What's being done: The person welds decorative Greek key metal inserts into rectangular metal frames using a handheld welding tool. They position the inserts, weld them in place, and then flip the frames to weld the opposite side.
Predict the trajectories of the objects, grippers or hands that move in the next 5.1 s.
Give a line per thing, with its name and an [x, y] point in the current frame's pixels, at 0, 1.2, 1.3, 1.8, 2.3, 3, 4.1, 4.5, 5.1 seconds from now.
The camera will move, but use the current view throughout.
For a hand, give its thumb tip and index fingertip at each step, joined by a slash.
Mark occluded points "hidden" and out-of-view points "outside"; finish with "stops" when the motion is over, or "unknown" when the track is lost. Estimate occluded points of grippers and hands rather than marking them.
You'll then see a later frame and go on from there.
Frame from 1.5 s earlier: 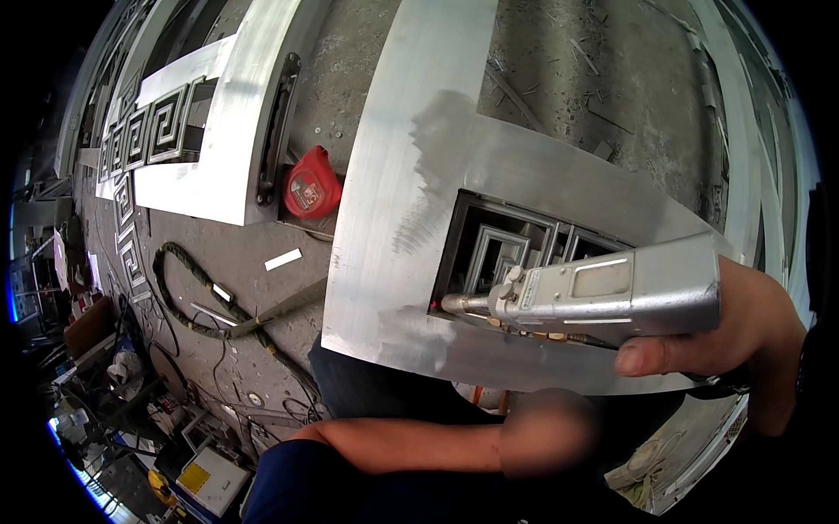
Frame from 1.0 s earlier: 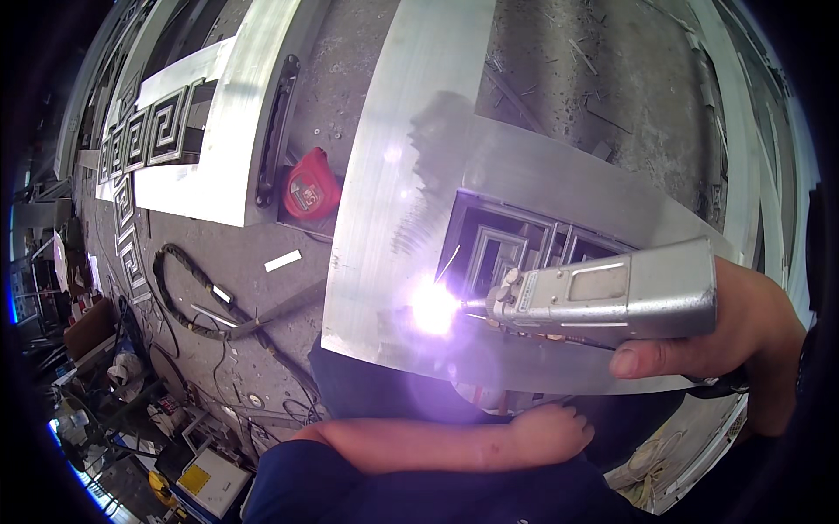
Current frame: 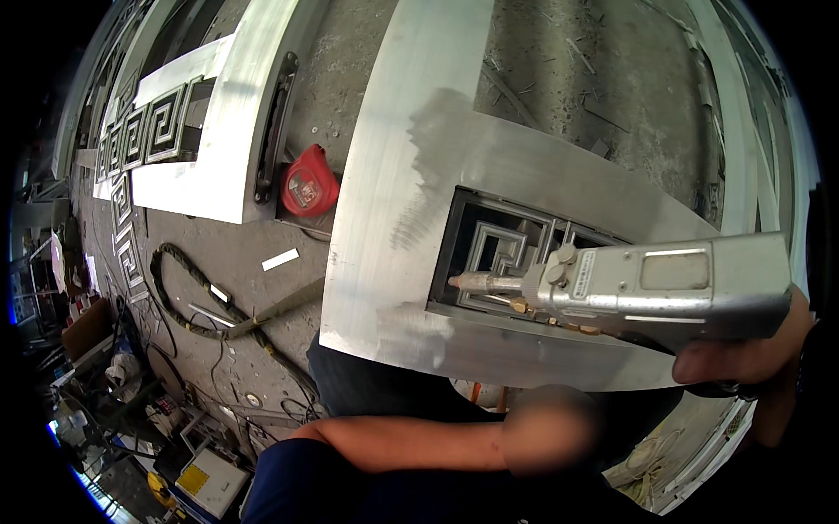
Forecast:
silver handheld laser welding gun: [642, 288] [625, 417] [624, 413] [620, 410] [664, 446] [707, 436] [577, 423] stops
left hand: [582, 429]/[582, 421] [426, 218]/[379, 125] [428, 220]/[384, 122] [484, 207]/[451, 153] [650, 190]/[633, 154] [681, 179]/[645, 118] [505, 258]/[518, 203] [504, 263]/[519, 212] [442, 200]/[429, 185]
right hand: [685, 387]/[667, 322] [614, 454]/[618, 427] [614, 452]/[616, 422] [614, 444]/[615, 417] [658, 481]/[649, 452] [684, 467]/[695, 445] [687, 373]/[698, 357] [708, 330]/[698, 320] [713, 335]/[702, 326]

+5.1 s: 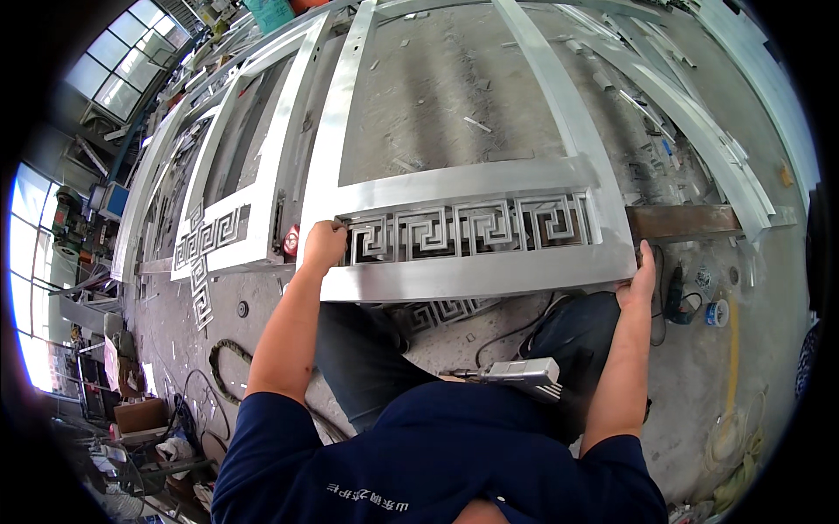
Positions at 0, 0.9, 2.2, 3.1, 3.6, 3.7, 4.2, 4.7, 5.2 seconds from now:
left hand: [344, 232]/[344, 231] [364, 210]/[363, 247] [384, 254]/[386, 231] [351, 209]/[353, 245] [357, 212]/[359, 254] [355, 221]/[362, 257] [345, 217]/[381, 239] [351, 217]/[379, 239] [339, 218]/[368, 232]
right hand: [644, 241]/[629, 243] [657, 243]/[626, 245] stops

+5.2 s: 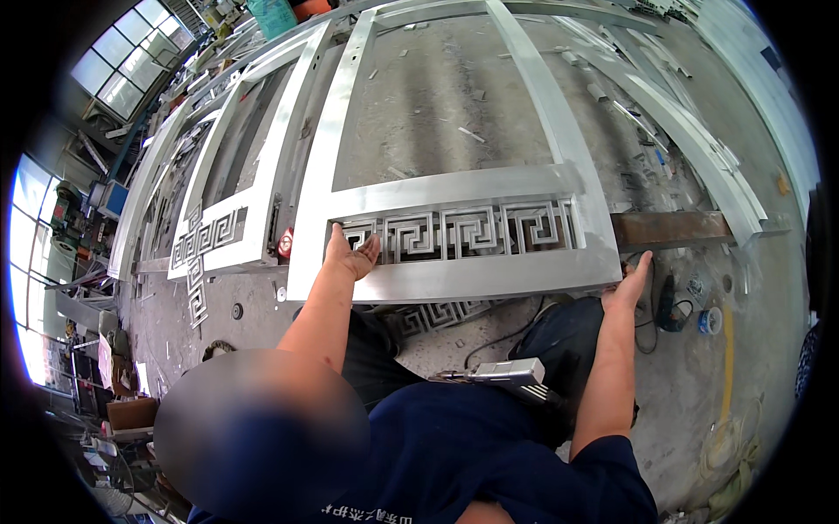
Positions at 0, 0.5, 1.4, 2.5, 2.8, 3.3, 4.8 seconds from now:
left hand: [333, 221]/[361, 236] [335, 219]/[358, 238] [329, 227]/[334, 230] [360, 240]/[359, 236] [418, 268]/[413, 248] [537, 255]/[516, 218] [496, 260]/[470, 230]
right hand: [649, 254]/[614, 252] [650, 252]/[613, 255] [648, 253]/[618, 255] [658, 250]/[642, 252] [636, 255]/[624, 261] [622, 254]/[612, 259] [625, 255]/[615, 256]

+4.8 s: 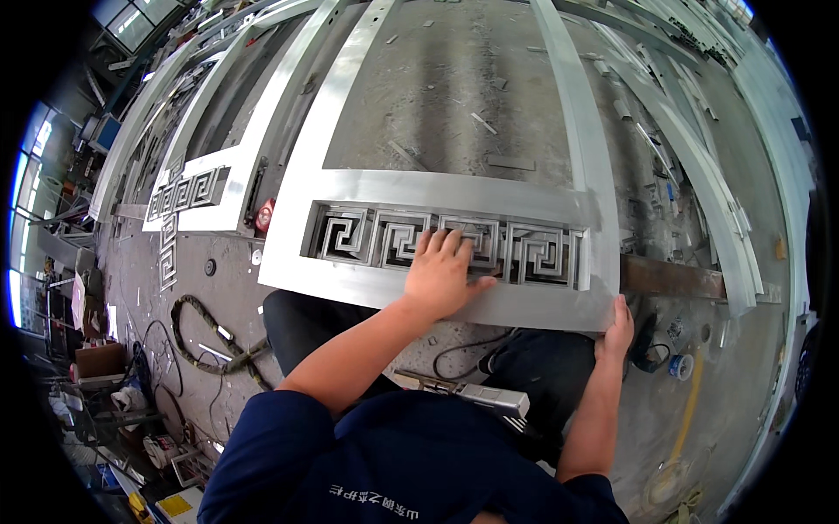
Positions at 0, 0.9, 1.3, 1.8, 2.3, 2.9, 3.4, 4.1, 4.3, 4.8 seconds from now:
silver handheld laser welding gun: [488, 398] [480, 405] [538, 421] [706, 329] [600, 286] [587, 274] [588, 275] [595, 274] [598, 275] [612, 280]
left hand: [490, 280]/[468, 239] [483, 287]/[473, 246] [497, 291]/[489, 248] unknown
right hand: [621, 295]/[610, 293] [493, 436]/[503, 412] [530, 450]/[528, 427] [690, 354]/[701, 338] [616, 311]/[626, 290] [606, 297]/[616, 279] [607, 295]/[616, 279] [615, 299]/[622, 281] [617, 300]/[623, 282] [625, 309]/[635, 289]

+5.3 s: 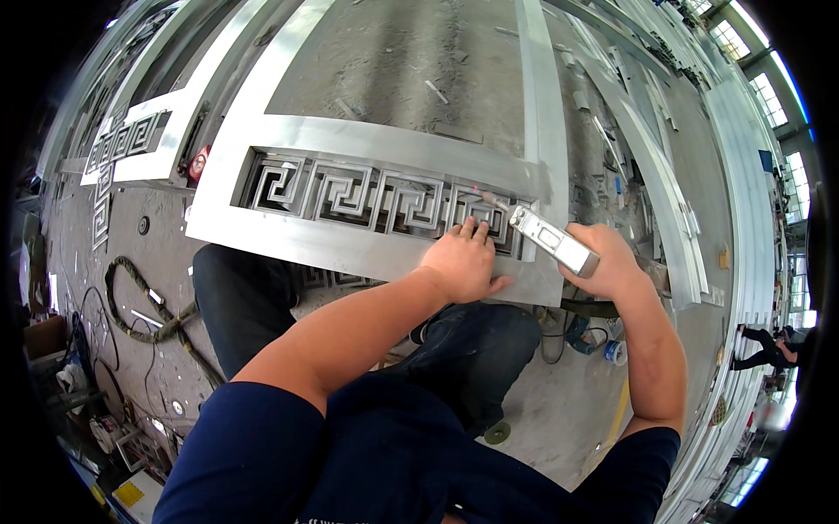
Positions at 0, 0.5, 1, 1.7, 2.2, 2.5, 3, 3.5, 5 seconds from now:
silver handheld laser welding gun: [547, 237] [542, 236] [544, 238] [553, 241] [554, 242] [541, 239] [541, 238] [547, 240] [649, 287]
right hand: [565, 263]/[576, 251] [560, 261]/[571, 249] [562, 261]/[572, 250] [567, 266]/[578, 253] [567, 271]/[580, 258] [559, 263]/[571, 252] [558, 261]/[572, 252] [562, 263]/[573, 253] [623, 337]/[624, 311]

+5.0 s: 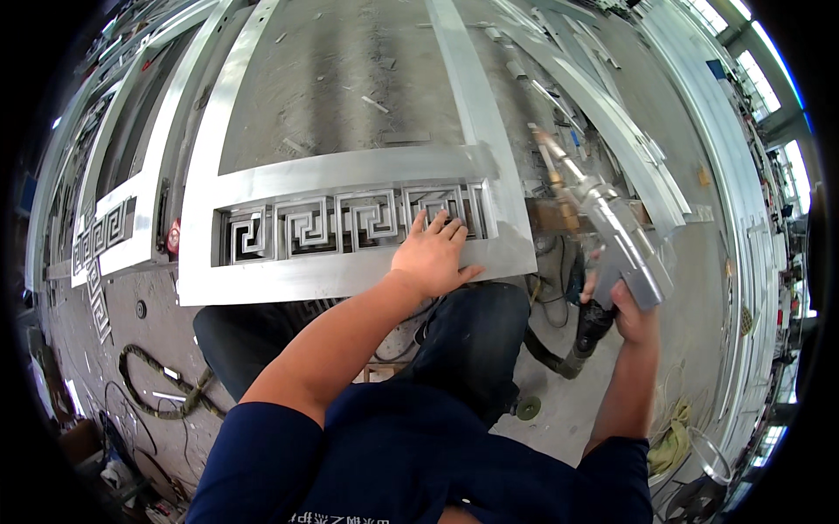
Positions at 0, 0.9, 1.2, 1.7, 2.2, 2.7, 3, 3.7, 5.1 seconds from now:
silver handheld laser welding gun: [613, 229] [556, 311] [560, 310] [567, 284] [586, 285] [611, 143] [530, 152] [459, 182] [444, 194]
left hand: [477, 268]/[459, 227] [476, 275]/[464, 233] [488, 274]/[474, 224] [497, 274]/[479, 224] [449, 220]/[431, 180] [340, 151]/[319, 120] [338, 153]/[322, 117] [320, 145]/[294, 136] [322, 141]/[293, 139]
right hand: [601, 284]/[597, 259] [538, 346]/[541, 349] [544, 344]/[544, 343] [554, 319]/[552, 316] [575, 320]/[573, 312] [633, 175]/[624, 161] [553, 168]/[542, 151] [487, 191]/[466, 180] [470, 202]/[450, 193]

